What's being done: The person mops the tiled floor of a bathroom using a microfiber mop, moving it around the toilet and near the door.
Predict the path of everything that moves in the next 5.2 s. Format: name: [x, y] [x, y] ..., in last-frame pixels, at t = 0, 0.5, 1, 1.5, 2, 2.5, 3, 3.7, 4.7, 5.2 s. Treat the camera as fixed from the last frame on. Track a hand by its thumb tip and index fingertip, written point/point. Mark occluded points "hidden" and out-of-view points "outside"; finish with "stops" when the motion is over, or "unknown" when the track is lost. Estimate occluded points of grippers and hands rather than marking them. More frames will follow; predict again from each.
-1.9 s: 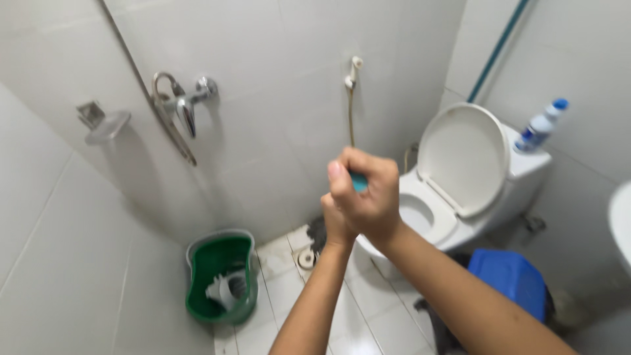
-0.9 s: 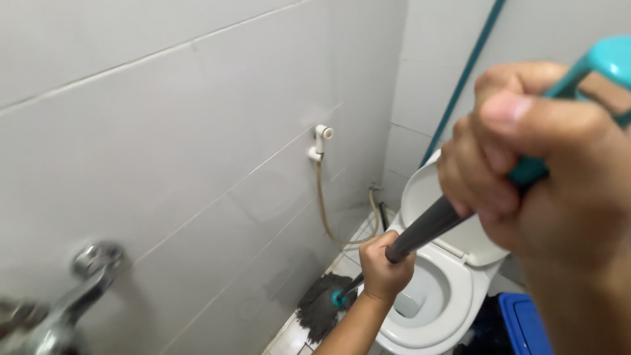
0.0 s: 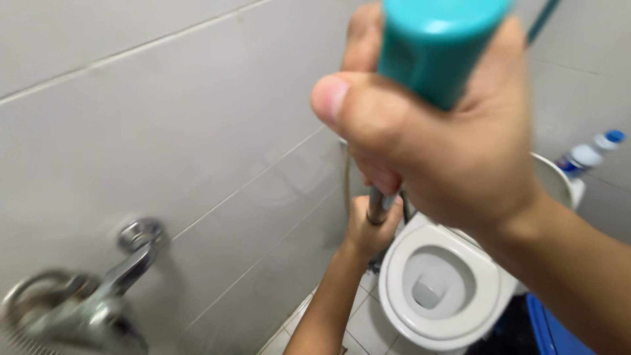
grey string mop with teal-tipped handle: [379, 207] [421, 352] outside hidden hidden hidden hidden hidden hidden hidden
left hand: [401, 199]/[395, 214] [404, 289]/[404, 286] [465, 320]/[461, 321] unknown

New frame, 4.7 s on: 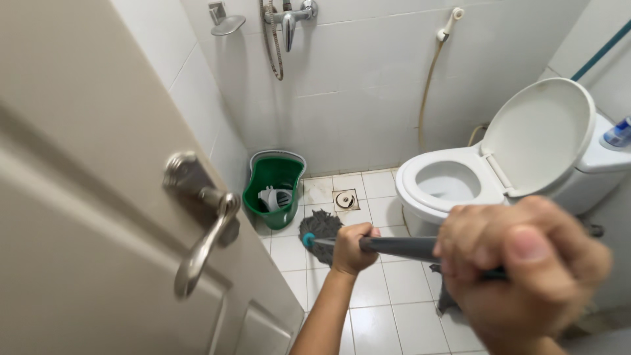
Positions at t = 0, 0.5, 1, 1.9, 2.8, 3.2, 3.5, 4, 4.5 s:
grey string mop with teal-tipped handle: [373, 245] [359, 201] outside outside outside outside outside outside [376, 273]
left hand: [376, 227]/[368, 241] [366, 198]/[358, 208] [420, 296]/[406, 312] outside [551, 339]/outside outside outside [459, 343]/[445, 354] [379, 255]/[370, 258]
right hand: [528, 234]/[499, 254] [454, 184]/[440, 204] outside unknown

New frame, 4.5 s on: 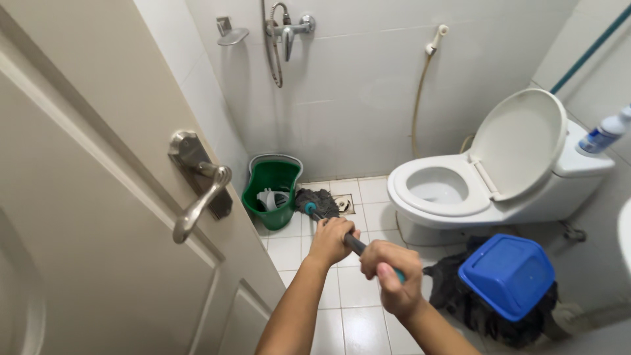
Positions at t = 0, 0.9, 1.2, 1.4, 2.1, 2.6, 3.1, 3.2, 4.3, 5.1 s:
grey string mop with teal-tipped handle: [352, 242] [395, 317] outside [419, 341] [372, 262] [405, 320] outside outside outside outside
left hand: [360, 233]/[352, 236] [412, 282]/[388, 298] [442, 328]/[411, 345] [443, 308]/[412, 327] [388, 247]/[373, 258] [433, 285]/[407, 306] outside outside outside [392, 349]/outside
right hand: [380, 265]/[373, 273] outside outside outside [430, 297]/[420, 317] outside unknown

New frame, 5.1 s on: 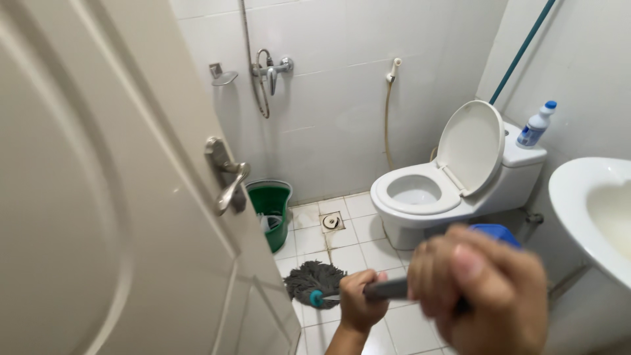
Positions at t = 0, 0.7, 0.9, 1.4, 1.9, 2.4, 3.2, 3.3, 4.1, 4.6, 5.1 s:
grey string mop with teal-tipped handle: [373, 291] [346, 204] [336, 179] [343, 170] [401, 205] [372, 213] [373, 205] [366, 210] [427, 200] [450, 231] [443, 268]
left hand: [385, 272]/[374, 290] [354, 207]/[348, 217] [345, 185]/[340, 194] [351, 177]/[347, 185] [409, 211]/[404, 219] [380, 216]/[374, 228] [380, 213]/[373, 222] [371, 214]/[366, 225] [439, 194]/[427, 218] [465, 234]/[456, 242] [458, 269]/[444, 278]
right hand: [471, 253]/[456, 299] [376, 178]/[375, 202] [362, 148]/[359, 169] [368, 138]/[368, 159] [508, 139]/[503, 173] [457, 152]/[455, 178] [465, 121]/[463, 151] [450, 140]/[446, 163] [592, 109]/[593, 164] [490, 178]/[485, 216] [614, 161]/[587, 224]

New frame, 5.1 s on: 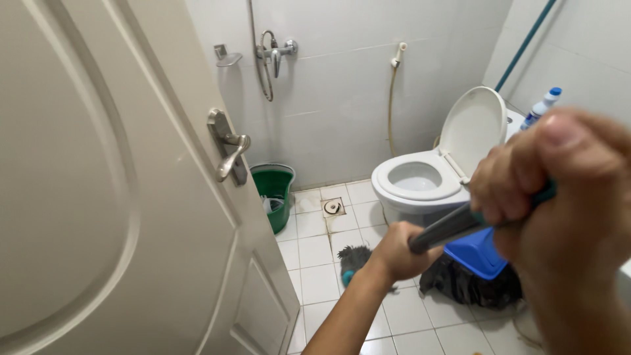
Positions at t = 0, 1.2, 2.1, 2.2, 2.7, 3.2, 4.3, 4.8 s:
grey string mop with teal-tipped handle: [419, 243] [318, 167] [414, 339] [418, 349] [383, 277] [319, 191] [378, 246] outside
left hand: [441, 249]/[427, 257] [332, 172]/[327, 180] [417, 307]/[422, 315] [419, 312]/[422, 322] [399, 259]/[391, 272] [332, 194]/[330, 199] [397, 235]/[389, 239] [527, 340]/outside
right hand: [556, 131]/[534, 191] [331, 144]/[335, 164] outside outside [491, 259]/[490, 298] [326, 165]/[327, 187] [423, 223]/[429, 271] outside

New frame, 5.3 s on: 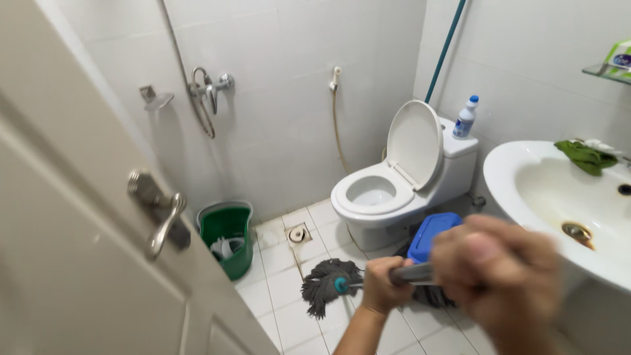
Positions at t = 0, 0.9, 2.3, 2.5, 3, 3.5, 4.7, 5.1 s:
grey string mop with teal-tipped handle: [397, 276] [389, 235] [364, 266] [410, 343] outside [309, 275] outside outside
left hand: [413, 261]/[401, 275] [417, 231]/[406, 252] [384, 253]/[371, 269] [422, 306]/[411, 326] outside [324, 259]/[317, 273] outside [348, 349]/outside
right hand: [476, 238]/[489, 274] [471, 170]/[478, 209] [401, 262]/[402, 297] [575, 346]/outside outside [347, 228]/[345, 252] outside outside

